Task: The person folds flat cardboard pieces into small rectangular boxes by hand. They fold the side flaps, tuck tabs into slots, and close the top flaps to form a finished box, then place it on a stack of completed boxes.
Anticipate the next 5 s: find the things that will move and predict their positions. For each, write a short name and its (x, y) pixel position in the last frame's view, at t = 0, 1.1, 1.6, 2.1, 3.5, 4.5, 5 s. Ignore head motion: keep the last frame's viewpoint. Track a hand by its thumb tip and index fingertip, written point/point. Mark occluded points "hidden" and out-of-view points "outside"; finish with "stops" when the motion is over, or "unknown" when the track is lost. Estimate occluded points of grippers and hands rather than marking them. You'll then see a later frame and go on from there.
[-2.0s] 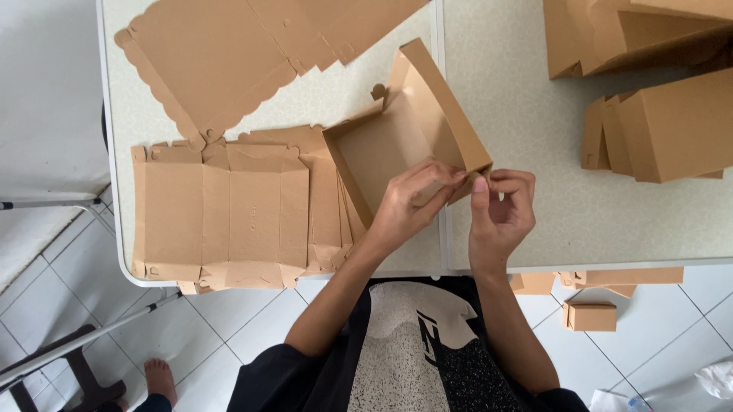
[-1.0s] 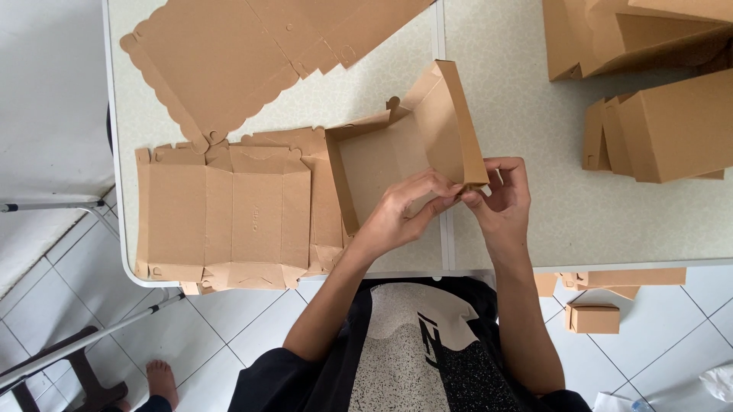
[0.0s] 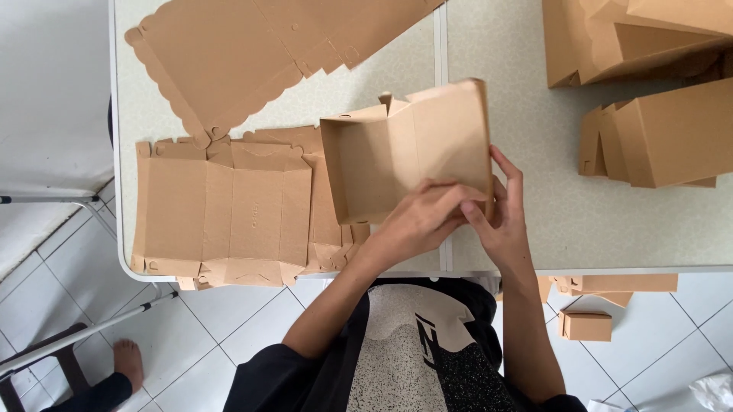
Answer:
small brown cardboard box: (407, 152) (429, 177) (432, 156) (433, 172) (440, 146) (431, 153) (409, 158)
left hand: (471, 218)/(483, 194) (373, 164)/(367, 152) (345, 148)/(378, 141) (382, 161)/(375, 166) (395, 170)/(374, 140) (442, 205)/(442, 207) (421, 189)/(427, 195)
right hand: (465, 201)/(497, 147) (549, 127)/(492, 118) (487, 164)/(469, 156) (479, 166)/(474, 187) (499, 185)/(507, 144) (463, 172)/(479, 146) (458, 179)/(449, 182)

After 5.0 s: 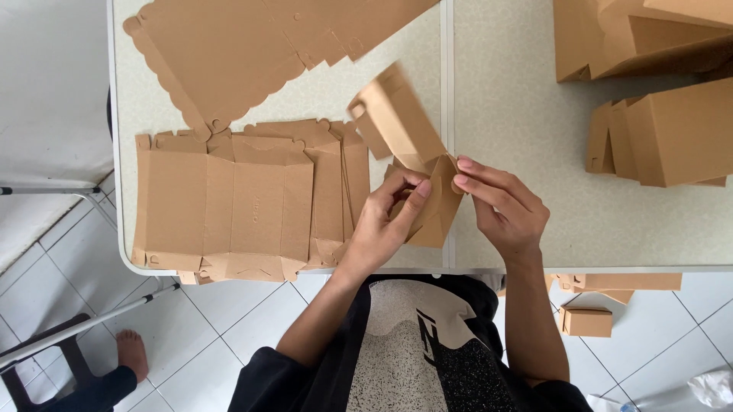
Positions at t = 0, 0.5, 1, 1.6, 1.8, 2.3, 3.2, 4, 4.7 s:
small brown cardboard box: (415, 154) (411, 159) (420, 174) (425, 158) (427, 136) (420, 135) (409, 122) (422, 124) (415, 151)
left hand: (426, 186)/(432, 193) (423, 182)/(428, 191) (427, 191)/(424, 185) (455, 231)/(460, 226) (438, 198)/(435, 213) (420, 181)/(412, 182) (432, 182)/(422, 181) (458, 187)/(449, 189) (465, 176)/(456, 148)
right hand: (464, 176)/(455, 179) (465, 178)/(441, 183) (445, 274)/(465, 166) (524, 154)/(456, 151) (445, 213)/(469, 146) (428, 208)/(447, 195) (456, 181)/(469, 187) (481, 182)/(480, 187) (413, 267)/(486, 153)

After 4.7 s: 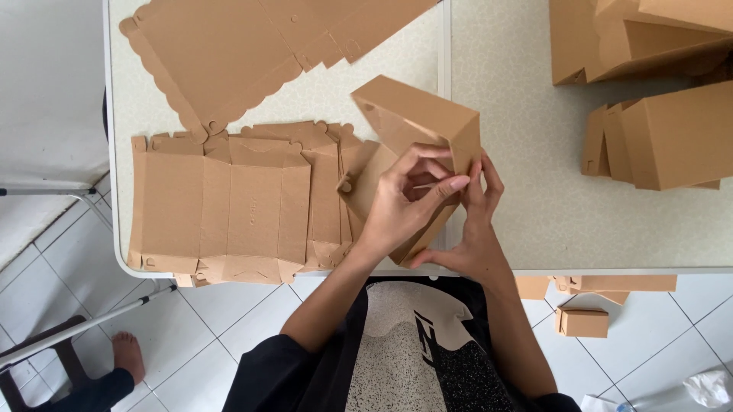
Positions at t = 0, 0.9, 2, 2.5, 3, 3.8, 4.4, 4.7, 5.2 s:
small brown cardboard box: (412, 154) (414, 165) (420, 170) (426, 182) (435, 194) (428, 183) (417, 193) (421, 197) (419, 204)
left hand: (461, 180)/(453, 152) (341, 182)/(369, 162) (369, 161)/(363, 134) (382, 182)/(372, 143) (388, 200)/(376, 164) (392, 222)/(383, 186) (377, 225)/(374, 195) (385, 231)/(389, 206) (458, 231)/(465, 184)
right hand: (410, 270)/(482, 157) (459, 203)/(471, 165) (477, 151)/(472, 135) (454, 188)/(473, 162) (474, 179)/(480, 167) (462, 204)/(481, 177) (456, 219)/(473, 188) (458, 225)/(469, 194) (458, 217)/(463, 199)

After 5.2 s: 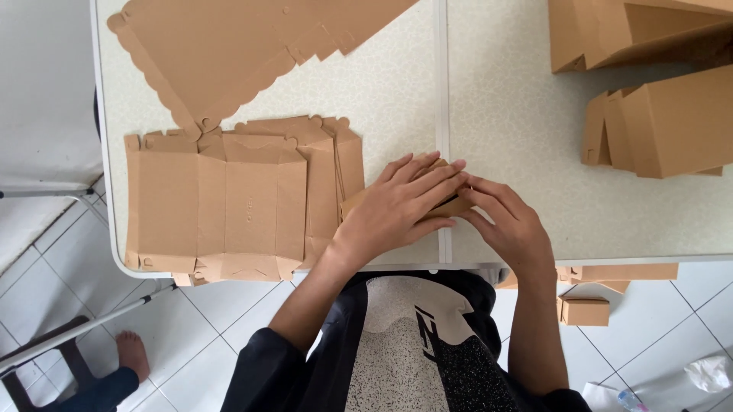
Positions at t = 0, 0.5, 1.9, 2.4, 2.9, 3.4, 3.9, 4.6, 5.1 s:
small brown cardboard box: (418, 197) (420, 198) (414, 209) (428, 215) (473, 202) (424, 172) (418, 186) (444, 193) (412, 194)
left hand: (458, 224)/(464, 176) (466, 238)/(460, 189) (445, 191)/(456, 191) (451, 229)/(479, 177) (443, 244)/(450, 207) (398, 189)/(384, 139) (389, 216)/(387, 164) (381, 236)/(368, 149) (389, 223)/(382, 163)
right hand: (458, 210)/(463, 191) (459, 214)/(466, 197) (461, 204)/(464, 182) (435, 228)/(430, 182) (463, 237)/(501, 195) (437, 215)/(462, 151) (455, 217)/(486, 142) (473, 237)/(485, 155) (467, 210)/(455, 182)

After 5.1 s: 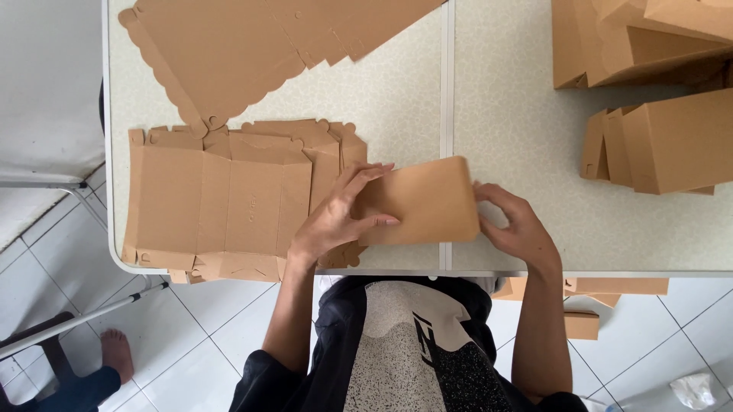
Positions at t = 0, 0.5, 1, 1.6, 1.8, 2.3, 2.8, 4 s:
small brown cardboard box: (418, 201) (402, 178) (412, 201) (458, 178) (474, 168) (596, 160) (689, 121) (689, 121)
left hand: (396, 228)/(392, 169) (400, 211)/(386, 169) (387, 208)/(383, 169) (402, 181)/(394, 178) (420, 184)/(413, 188) (420, 196)/(430, 182) (402, 195)/(418, 188) (310, 177)/(291, 148)
right hand: (471, 220)/(461, 191) (419, 237)/(434, 184) (433, 248)/(449, 211) (433, 248)/(446, 207) (438, 213)/(469, 180) (555, 216)/(587, 200) (700, 246)/(676, 222) (395, 230)/(394, 224)

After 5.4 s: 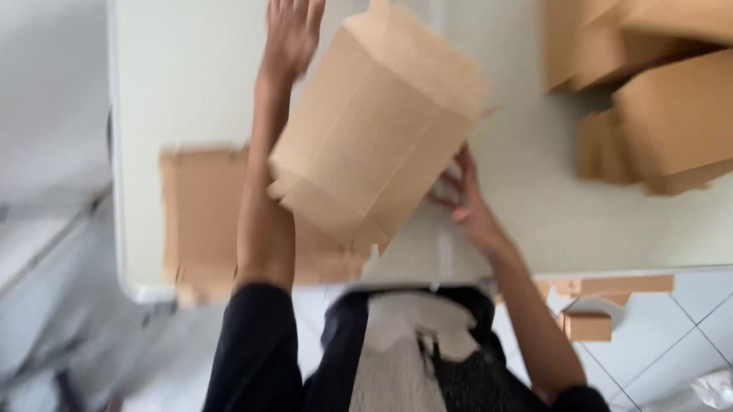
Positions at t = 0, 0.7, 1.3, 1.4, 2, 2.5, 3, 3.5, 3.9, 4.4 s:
flat brown cardboard box blank: (378, 126) (448, 59) (421, 82) (431, 92) (435, 119) (440, 128) (436, 122) (437, 125) stops
right hand: (460, 204)/(470, 140) (417, 180)/(417, 145) (469, 137)/(512, 94) (480, 132)/(521, 92) (491, 131)/(521, 88) (493, 134)/(514, 92) (493, 137)/(508, 106) (495, 137)/(514, 103) (493, 137)/(513, 101) (505, 118)/(506, 106)

